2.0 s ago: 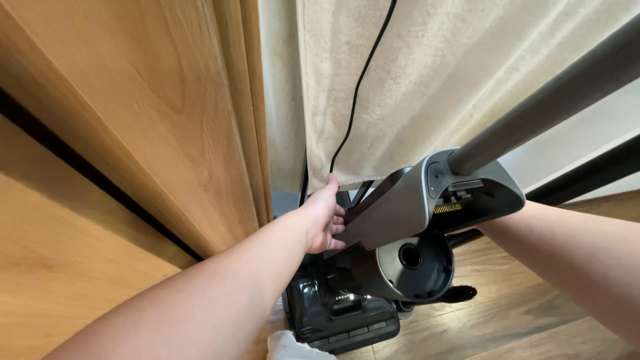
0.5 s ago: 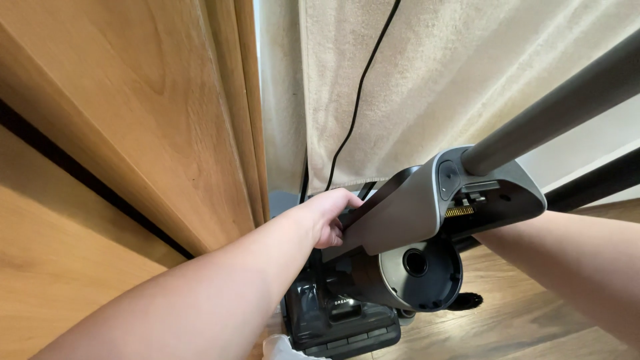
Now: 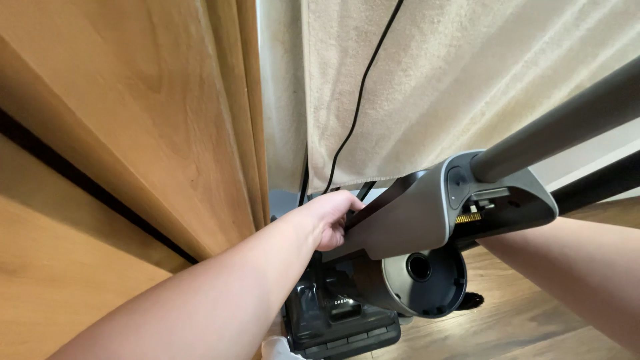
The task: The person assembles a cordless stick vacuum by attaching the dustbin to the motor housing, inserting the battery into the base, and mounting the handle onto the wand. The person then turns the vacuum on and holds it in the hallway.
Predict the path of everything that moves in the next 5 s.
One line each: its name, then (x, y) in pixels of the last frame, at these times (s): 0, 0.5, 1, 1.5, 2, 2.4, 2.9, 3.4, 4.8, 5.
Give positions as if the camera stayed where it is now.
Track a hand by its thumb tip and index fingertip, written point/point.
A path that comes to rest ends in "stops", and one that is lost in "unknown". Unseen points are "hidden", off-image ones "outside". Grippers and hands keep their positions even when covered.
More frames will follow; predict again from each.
black battery pack: hidden hidden hidden (354, 213) (354, 208) (366, 194) (394, 152) (467, 94) outside outside
left hand: (364, 208)/(368, 214) (363, 208)/(364, 208) (367, 207)/(367, 209) (343, 191)/(332, 196) (342, 181)/(337, 186) (353, 165)/(362, 172) (370, 99)/(387, 96) outside/(464, 1) unknown
right hand: (411, 179)/(403, 173) (406, 184)/(401, 176) (401, 206)/(398, 192) (394, 219)/(389, 203) (389, 222)/(382, 205) (393, 198)/(388, 176) (431, 137)/(425, 114) (524, 80)/(510, 47) unknown

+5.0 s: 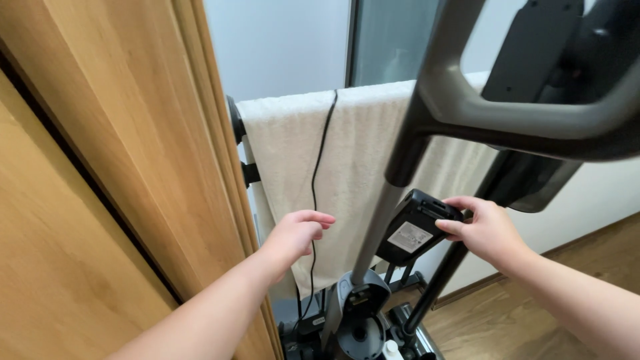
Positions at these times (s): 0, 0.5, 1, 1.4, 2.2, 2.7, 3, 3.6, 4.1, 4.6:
black battery pack: (415, 229) (441, 265) (487, 295) (607, 353) outside outside outside outside outside outside
left hand: (317, 233)/(333, 223) (322, 259)/(335, 251) (347, 301)/(362, 291) (444, 336)/(460, 322) outside outside outside outside outside outside
right hand: (441, 223)/(442, 207) (471, 257)/(473, 237) (543, 295)/(537, 264) outside outside outside outside outside (606, 53)/(613, 6) (598, 53)/(604, 11)

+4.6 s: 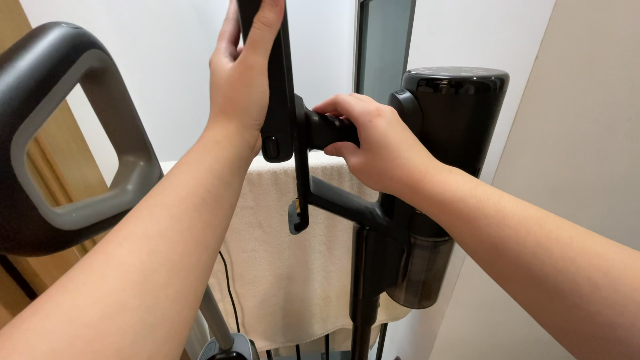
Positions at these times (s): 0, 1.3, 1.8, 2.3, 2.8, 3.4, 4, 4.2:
black battery pack: (276, 68) (271, 66) (269, 66) (263, 45) (259, 47) (264, 49) (269, 59) (274, 58)
left hand: (273, 6)/outside outside/(272, 3) outside outside outside outside (272, 3)/outside (270, 2)/outside
right hand: (326, 151)/(317, 115) (322, 157)/(316, 115) (320, 158)/(315, 116) (320, 156)/(318, 117) (314, 156)/(317, 117) stops

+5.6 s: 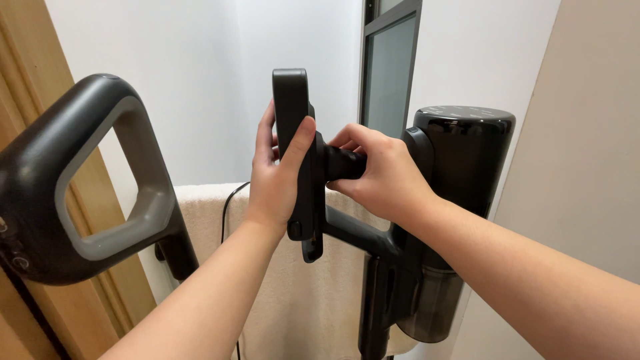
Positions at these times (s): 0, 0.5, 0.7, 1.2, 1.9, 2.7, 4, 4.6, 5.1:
black battery pack: (302, 156) (302, 183) (300, 184) (300, 188) (300, 189) (299, 191) (302, 188) (315, 148) (357, 107)
black cordless stick vacuum: (422, 246) (422, 246) (422, 246) (422, 246) (422, 246) (411, 247) (404, 239) (418, 207) (484, 176)
left hand: (310, 125)/(281, 100) (275, 113)/(272, 88) (289, 97)/(295, 82) (288, 105)/(285, 85) (295, 106)/(286, 88) (296, 128)/(302, 127) (300, 122)/(299, 125) (311, 66)/(312, 76) (354, 0)/(358, 20)
right hand: (330, 184)/(333, 153) (334, 186)/(332, 145) (330, 190)/(328, 112) (322, 184)/(292, 110) (348, 169)/(318, 117) (366, 139)/(342, 147) (365, 137)/(363, 150) (396, 87)/(376, 104) (441, 26)/(431, 44)

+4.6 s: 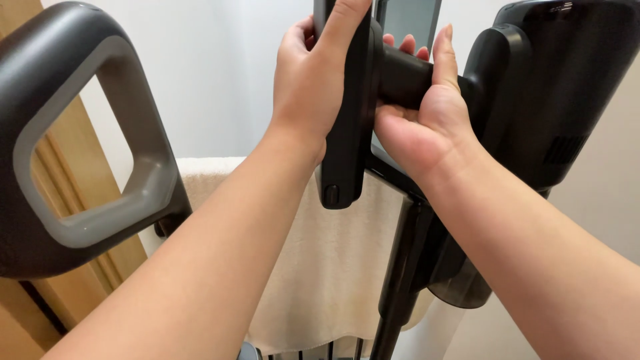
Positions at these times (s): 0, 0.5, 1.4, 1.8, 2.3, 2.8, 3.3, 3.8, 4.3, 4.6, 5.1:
black battery pack: (350, 105) (413, 50) outside hidden outside outside outside outside outside outside hidden
black cordless stick vacuum: (470, 180) (578, 140) hidden hidden outside outside outside outside outside outside hidden
left hand: outside/(348, 14) outside unknown
right hand: (453, 29)/(424, 54) outside unknown

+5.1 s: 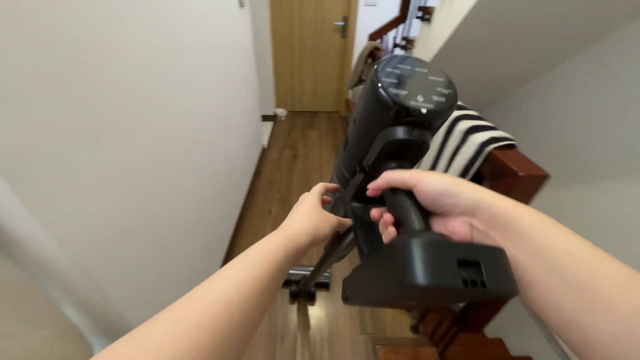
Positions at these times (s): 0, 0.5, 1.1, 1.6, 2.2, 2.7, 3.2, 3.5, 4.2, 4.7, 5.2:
black battery pack: (430, 272) (534, 322) (510, 335) (486, 338) outside outside (569, 359) (567, 317) (541, 242) (531, 212) (521, 184)
black cordless stick vacuum: (375, 170) (419, 185) (403, 192) (389, 188) (400, 204) (410, 212) (413, 220) (408, 214) (408, 184) (412, 167) (413, 153)
left hand: (347, 225)/(334, 188) (403, 234)/(363, 173) (403, 240)/(353, 160) (389, 237)/(344, 156) (403, 260)/(351, 168) (413, 263)/(354, 175) (416, 260)/(364, 174) (413, 246)/(362, 174) (419, 210)/(368, 155) (422, 190)/(377, 133) (418, 174)/(381, 123)
right hand: (375, 190)/(377, 200) (446, 229)/(435, 232) (403, 224)/(409, 251) (394, 226)/(396, 246) (399, 241)/(410, 262) (417, 261)/(436, 288) (441, 265)/(450, 274) (450, 252)/(466, 260) (451, 211)/(458, 212) (456, 193)/(463, 192) (458, 172)/(466, 168)

